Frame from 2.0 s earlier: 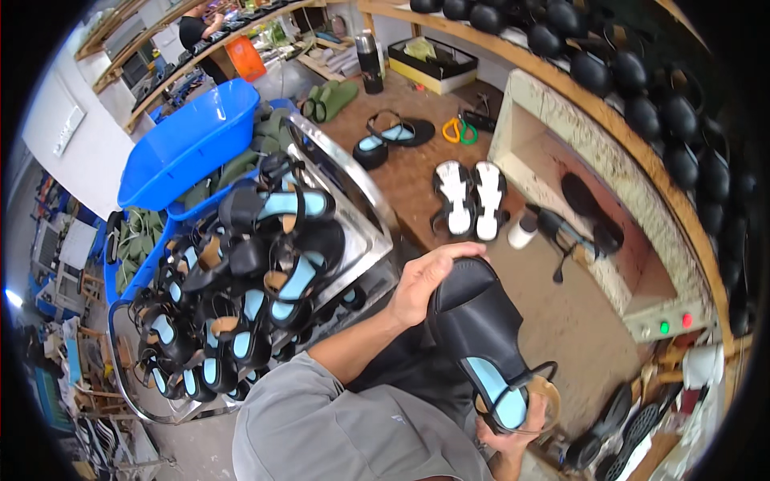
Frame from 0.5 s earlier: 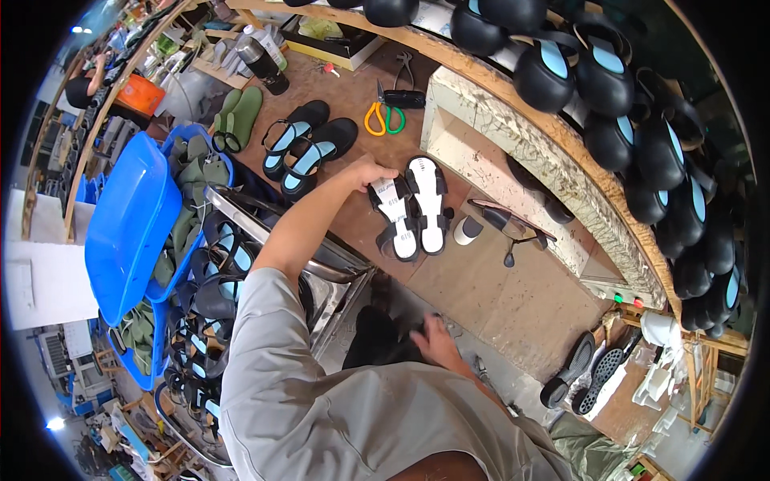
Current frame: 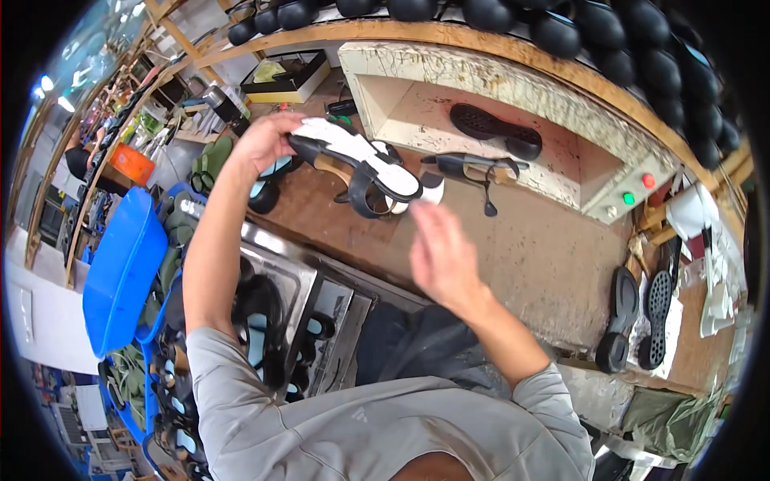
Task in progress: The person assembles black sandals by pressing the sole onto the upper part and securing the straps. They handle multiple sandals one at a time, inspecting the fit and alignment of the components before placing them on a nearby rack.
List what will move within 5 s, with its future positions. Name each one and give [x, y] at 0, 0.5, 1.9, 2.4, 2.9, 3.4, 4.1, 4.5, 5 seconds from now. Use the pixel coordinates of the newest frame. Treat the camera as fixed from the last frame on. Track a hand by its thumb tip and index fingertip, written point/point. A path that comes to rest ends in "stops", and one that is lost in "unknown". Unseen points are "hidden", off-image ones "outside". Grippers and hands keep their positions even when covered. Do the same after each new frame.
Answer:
black sandal upper with white underside: [355, 162] [505, 264] [438, 350] [435, 341] [442, 344] stops
left hand: [300, 123]/[310, 117] [407, 149]/[416, 159] [442, 326]/[448, 322] [434, 321]/[440, 317] [427, 231]/[422, 216] [445, 205]/[406, 182] [440, 198]/[414, 170] [437, 203]/[409, 175] [507, 394]/[512, 404]
right hand: [418, 242]/[417, 203] [525, 298]/[534, 273] [525, 189]/[517, 162] [523, 153]/[521, 146] [518, 187]/[524, 176] [514, 193]/[515, 184] [514, 186]/[506, 172] [528, 175]/[535, 148] [515, 156]/[533, 127]

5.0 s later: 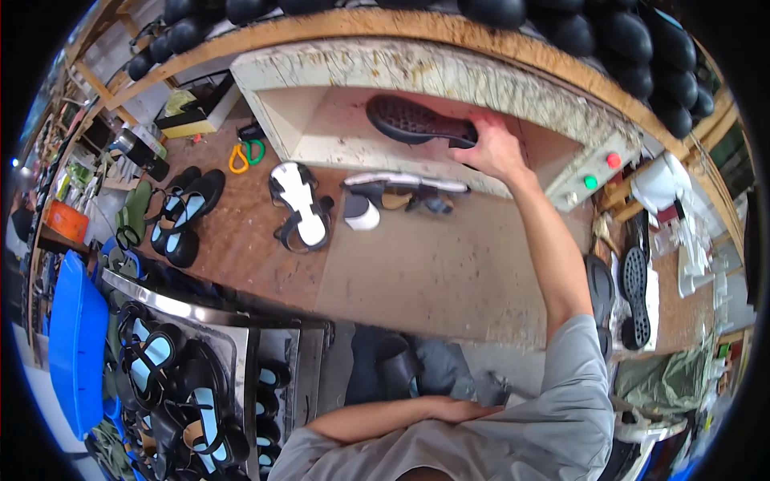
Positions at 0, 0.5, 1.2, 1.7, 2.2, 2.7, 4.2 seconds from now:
black sandal upper with white underside: [398, 367] [398, 367] [398, 367] [398, 367] [398, 367] [398, 367] [428, 383]
black platform sole: [423, 124] [452, 283] stops
black platform sole: [599, 298] [599, 298] [598, 306] [556, 303] [535, 294] [456, 135] hidden
black platform sole: [635, 298] [635, 298] [629, 292] [586, 309] [566, 300] [475, 123] hidden
left hand: [490, 414]/[498, 419] [477, 462]/[485, 459] [594, 366]/[613, 328] [575, 368]/[560, 319] [566, 368]/[557, 330] [383, 374]/[374, 353] [396, 357]/[401, 333]
right hand: [455, 153]/[472, 116] [530, 286]/[568, 262] [617, 306]/[635, 297] [573, 305]/[577, 301] [550, 314]/[564, 292] [467, 135]/[466, 125] [441, 414]/[424, 400]

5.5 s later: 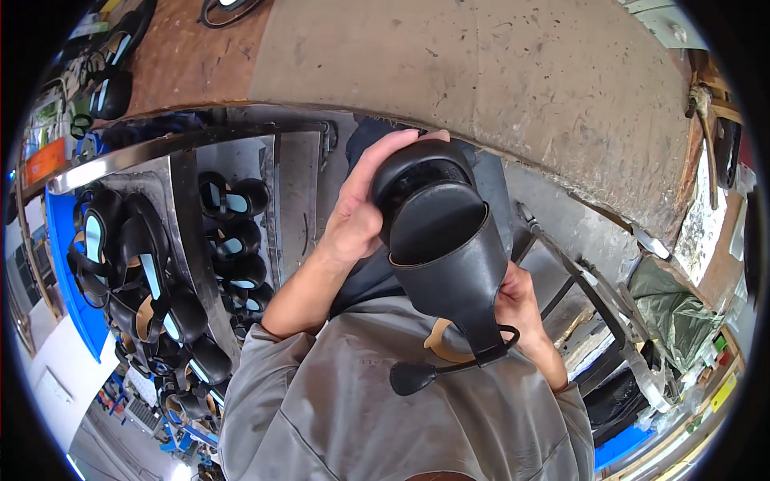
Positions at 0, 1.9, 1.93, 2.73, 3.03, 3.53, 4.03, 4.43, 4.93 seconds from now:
black sandal upper with white underside: [451, 265] [477, 297] [476, 295] [435, 305] [431, 310] [428, 319] [491, 284] [503, 290] [461, 310]
black platform sole: [421, 174] [443, 217] [443, 216] [430, 222] [434, 223] [472, 243] [480, 212] [486, 228] [455, 267]
left hand: [373, 216]/[408, 124] [462, 246]/[462, 171] [461, 246]/[460, 173] [458, 245]/[452, 179] [455, 242]/[454, 187] [464, 262]/[478, 226] [478, 317]/[482, 211] [476, 281]/[457, 221] [460, 307]/[454, 245]
right hand: [471, 274]/[458, 269] [475, 294]/[471, 281] [475, 295]/[471, 281] [472, 298]/[463, 279] [467, 298]/[464, 282] [471, 304]/[477, 298] [495, 294]/[496, 283] [494, 304]/[493, 287] [467, 310]/[471, 290]

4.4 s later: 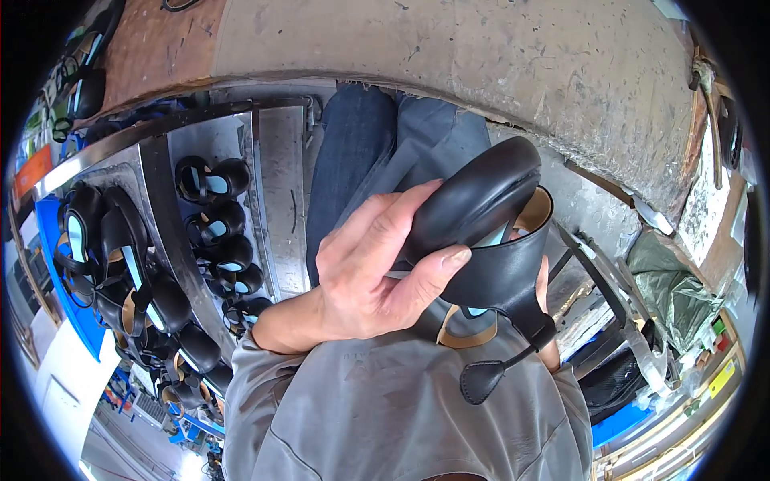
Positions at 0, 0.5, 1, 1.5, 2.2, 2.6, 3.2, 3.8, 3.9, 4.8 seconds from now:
black sandal upper with white underside: [496, 265] [458, 301] [426, 356] [402, 383] [401, 357] [445, 310] [415, 335] [406, 339] [406, 341] [425, 376]
black platform sole: [472, 195] [436, 238] [406, 310] [379, 347] [499, 341] [376, 259] [342, 309] [344, 315] [344, 317] [397, 334]
left hand: [460, 257]/[435, 187] [438, 288]/[427, 214] [418, 380]/[409, 340] [360, 440]/[352, 404] [229, 349]/[231, 277] [299, 195]/[406, 169] [278, 318]/[360, 221] [279, 341]/[364, 225] [293, 357]/[367, 229] [402, 374]/[381, 272]
right hand: [485, 281]/[483, 262] [456, 287]/[459, 265] [441, 314]/[440, 295] [437, 329]/[423, 316] [609, 351]/[629, 294] [412, 330]/[416, 270] [406, 344]/[432, 300] [409, 352]/[426, 297] [409, 352]/[425, 298] [438, 389]/[460, 323]

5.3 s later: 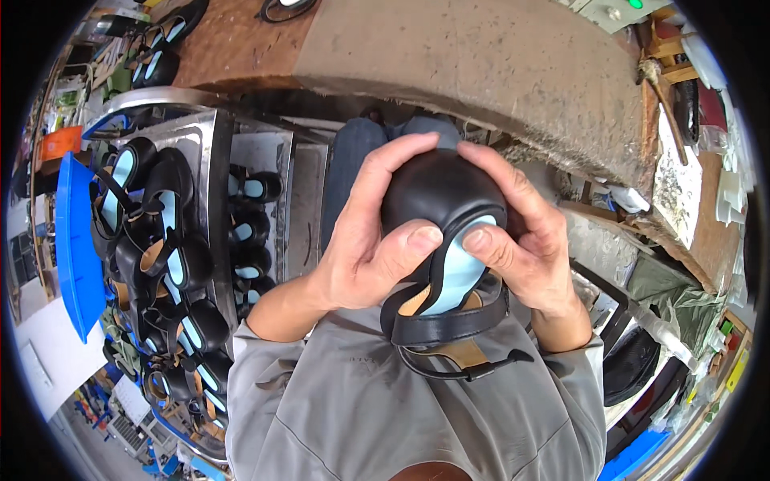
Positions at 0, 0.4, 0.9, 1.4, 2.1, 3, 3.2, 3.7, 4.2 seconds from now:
black sandal upper with white underside: [455, 283] [445, 270] [412, 264] [410, 275] [481, 336] [359, 258] [351, 271] [354, 263] [371, 267]
black platform sole: [439, 195] [414, 193] [424, 193] [410, 180] [473, 278] [417, 225] [407, 236] [411, 231] [435, 235]
left hand: [434, 240]/[425, 139] [429, 273]/[391, 152] [421, 266]/[409, 156] [399, 245]/[393, 156] [438, 346]/[430, 313] [375, 282]/[387, 248] [378, 306]/[375, 251] [383, 312]/[375, 266] [401, 299]/[408, 252]
right hand: [458, 249]/[464, 150] [438, 231]/[440, 146] [466, 191]/[403, 131] [424, 245]/[413, 119] [547, 254]/[513, 143] [478, 187]/[447, 149] [416, 330]/[426, 295] [403, 329]/[417, 296] [419, 277]/[373, 225]

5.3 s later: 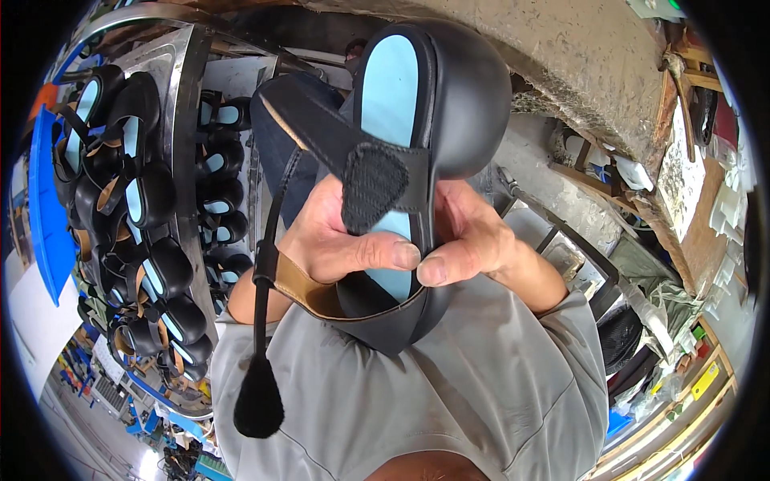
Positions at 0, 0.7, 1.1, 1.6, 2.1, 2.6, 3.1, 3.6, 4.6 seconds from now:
black sandal upper with white underside: [379, 198] [389, 191] [493, 223] [469, 239] [439, 164] [329, 211] [339, 195] [352, 220] [462, 247]
black platform sole: [460, 150] [489, 151] [467, 128] [442, 129] [455, 81] [393, 195] [396, 180] [411, 181] [400, 204]
left hand: [416, 264]/[425, 199] [408, 209]/[425, 170] [394, 221]/[437, 162] [434, 204]/[449, 82] [328, 173]/[383, 108] [325, 191]/[297, 28] [381, 235]/[294, 24] [352, 138]/[311, 32] [358, 109]/[477, 114]
right hand: [429, 288]/[402, 222] [456, 243]/[406, 68] [507, 174]/[501, 31] [469, 206]/[482, 98] [509, 94]/[540, 46] [408, 209]/[371, 174] [386, 230]/[376, 192] [415, 178]/[380, 139] [460, 176]/[456, 74]

